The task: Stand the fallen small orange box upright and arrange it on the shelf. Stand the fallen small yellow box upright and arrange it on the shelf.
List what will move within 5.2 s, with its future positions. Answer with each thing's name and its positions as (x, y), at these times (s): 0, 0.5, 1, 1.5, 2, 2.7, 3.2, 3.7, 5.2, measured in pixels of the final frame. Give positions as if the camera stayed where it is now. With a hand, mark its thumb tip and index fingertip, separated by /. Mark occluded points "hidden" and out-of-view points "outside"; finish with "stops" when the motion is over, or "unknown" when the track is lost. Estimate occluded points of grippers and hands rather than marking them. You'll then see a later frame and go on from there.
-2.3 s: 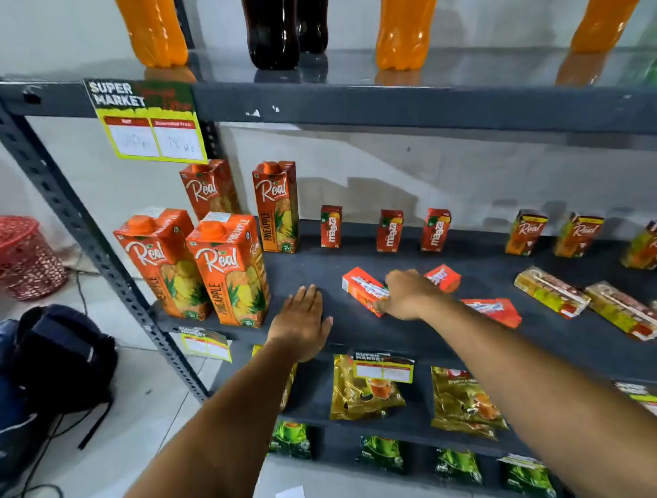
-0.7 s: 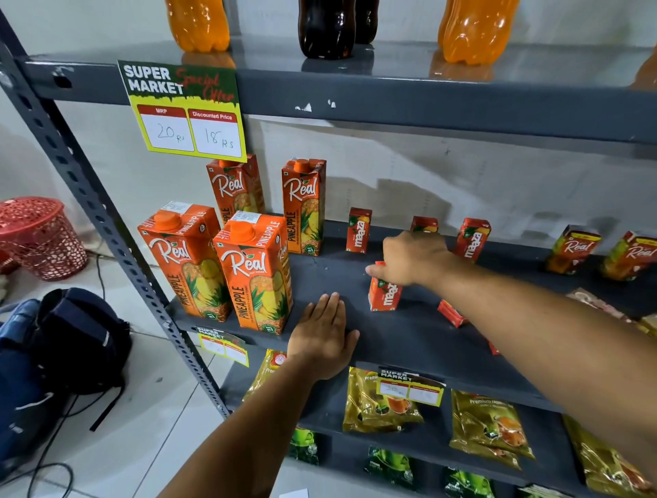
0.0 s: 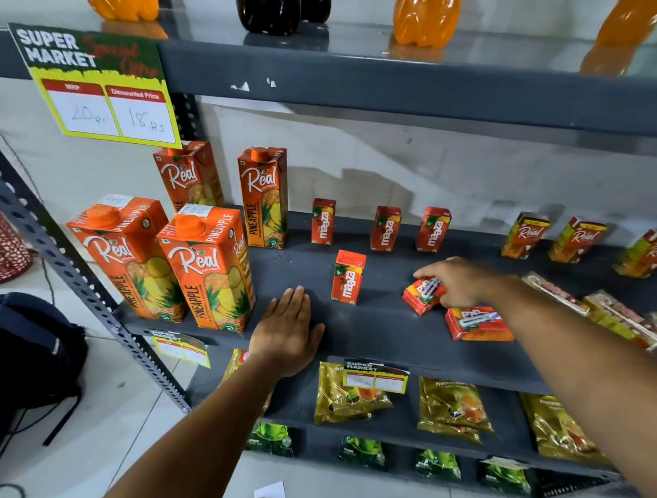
small orange Maaza juice box: (425, 293) (421, 265) (417, 277) (416, 286) (423, 287) stops
small orange Maaza juice box: (479, 323) (479, 323) (479, 323) (479, 323) (479, 323) (485, 285) (480, 288) (473, 294) (474, 288)
left hand: (319, 322)/(303, 288) (319, 321)/(304, 288) (319, 321)/(304, 289) (319, 322)/(304, 289) (319, 321)/(303, 289) (320, 322)/(303, 289) (319, 322)/(303, 290) (319, 322)/(303, 289) (556, 364)/(518, 321)
right hand: (441, 305)/(416, 274) (413, 280)/(426, 254) (395, 265)/(443, 249) (431, 285)/(413, 268) (454, 274)/(417, 249) (465, 289)/(488, 278) (465, 264)/(504, 257) (482, 279)/(457, 271) (631, 318)/(615, 286)

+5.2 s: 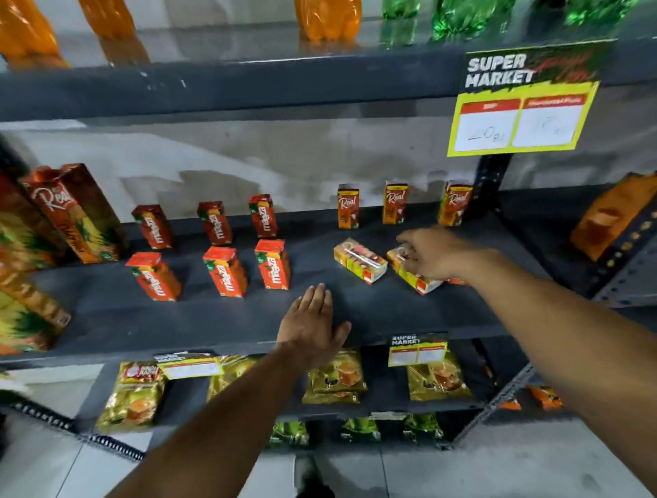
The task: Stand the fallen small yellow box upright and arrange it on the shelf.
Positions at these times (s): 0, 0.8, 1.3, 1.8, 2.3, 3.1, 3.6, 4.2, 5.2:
small yellow Real juice box: (360, 261) (354, 242) (353, 251) (363, 254) stops
small yellow Real juice box: (413, 270) (413, 270) (413, 270) (413, 270) (413, 270) (410, 267) (416, 260) (421, 257) (424, 251)
small yellow Real juice box: (458, 279) (458, 279) (458, 279) (458, 279) (458, 279) (458, 279) (458, 279) (458, 279) (472, 269)
right hand: (398, 265)/(394, 239) (350, 253)/(366, 242) (370, 246)/(355, 235) (377, 236)/(342, 232) (337, 244)/(362, 219) (410, 285)/(427, 267) (424, 245)/(397, 238) (410, 243)/(430, 230) (497, 291)/(492, 265)

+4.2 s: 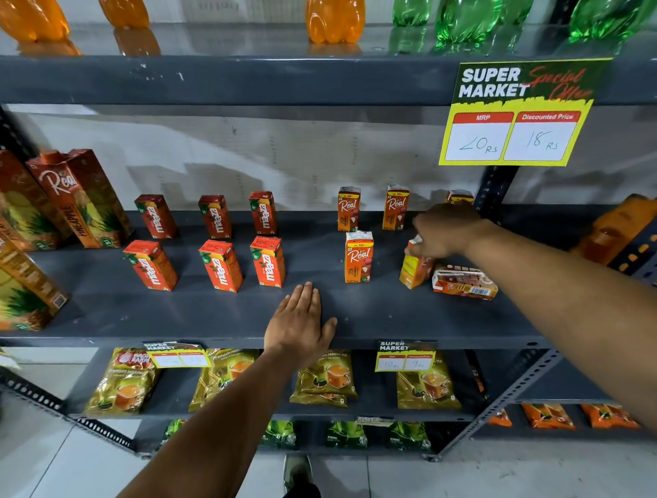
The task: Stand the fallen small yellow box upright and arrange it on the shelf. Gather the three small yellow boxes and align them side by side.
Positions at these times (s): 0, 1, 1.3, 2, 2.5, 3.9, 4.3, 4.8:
small yellow Real juice box: (358, 258) (358, 258) (358, 258) (358, 258) (358, 258) (381, 258) (391, 259) (386, 269)
small yellow Real juice box: (464, 282) (467, 280) (471, 272) (472, 261) (472, 264) (460, 261) (448, 260) (444, 272)
left hand: (334, 316)/(315, 284) (333, 317)/(315, 285) (333, 316)/(314, 285) (334, 315)/(315, 285) (334, 316)/(315, 285) (389, 281)/(378, 258) (401, 283)/(390, 260) (400, 297)/(390, 270)
right hand: (405, 249)/(426, 238) (490, 303)/(487, 278) (485, 294)/(492, 269) (446, 282)/(480, 285) (462, 246)/(493, 250) (455, 282)/(453, 265) (434, 289)/(430, 260) (417, 304)/(422, 271)

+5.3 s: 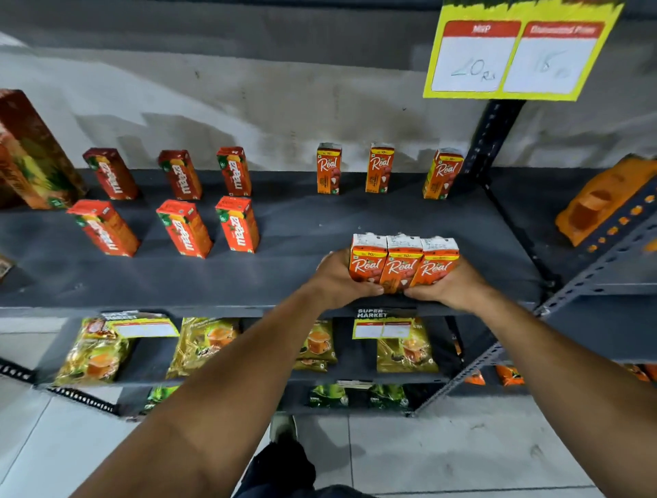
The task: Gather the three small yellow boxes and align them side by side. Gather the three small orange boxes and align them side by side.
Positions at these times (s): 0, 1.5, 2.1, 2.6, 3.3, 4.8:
small orange Maaza juice box: (104, 228) (104, 228) (104, 228) (113, 227) (164, 231) (135, 249)
small orange Maaza juice box: (185, 228) (185, 228) (185, 228) (185, 228) (187, 232) (163, 251)
small orange Maaza juice box: (238, 224) (238, 224) (238, 224) (237, 228) (213, 236) (194, 253)
left hand: (384, 293)/(372, 263) (363, 313)/(329, 248) (67, 254)/(22, 241) (132, 254)/(120, 223) (170, 254)/(177, 232) (149, 275)/(160, 248)
right hand: (404, 299)/(412, 271) (473, 309)/(480, 258) (256, 280)/(264, 235) (226, 250)/(238, 224) (201, 265)/(203, 241) (172, 287)/(180, 260)

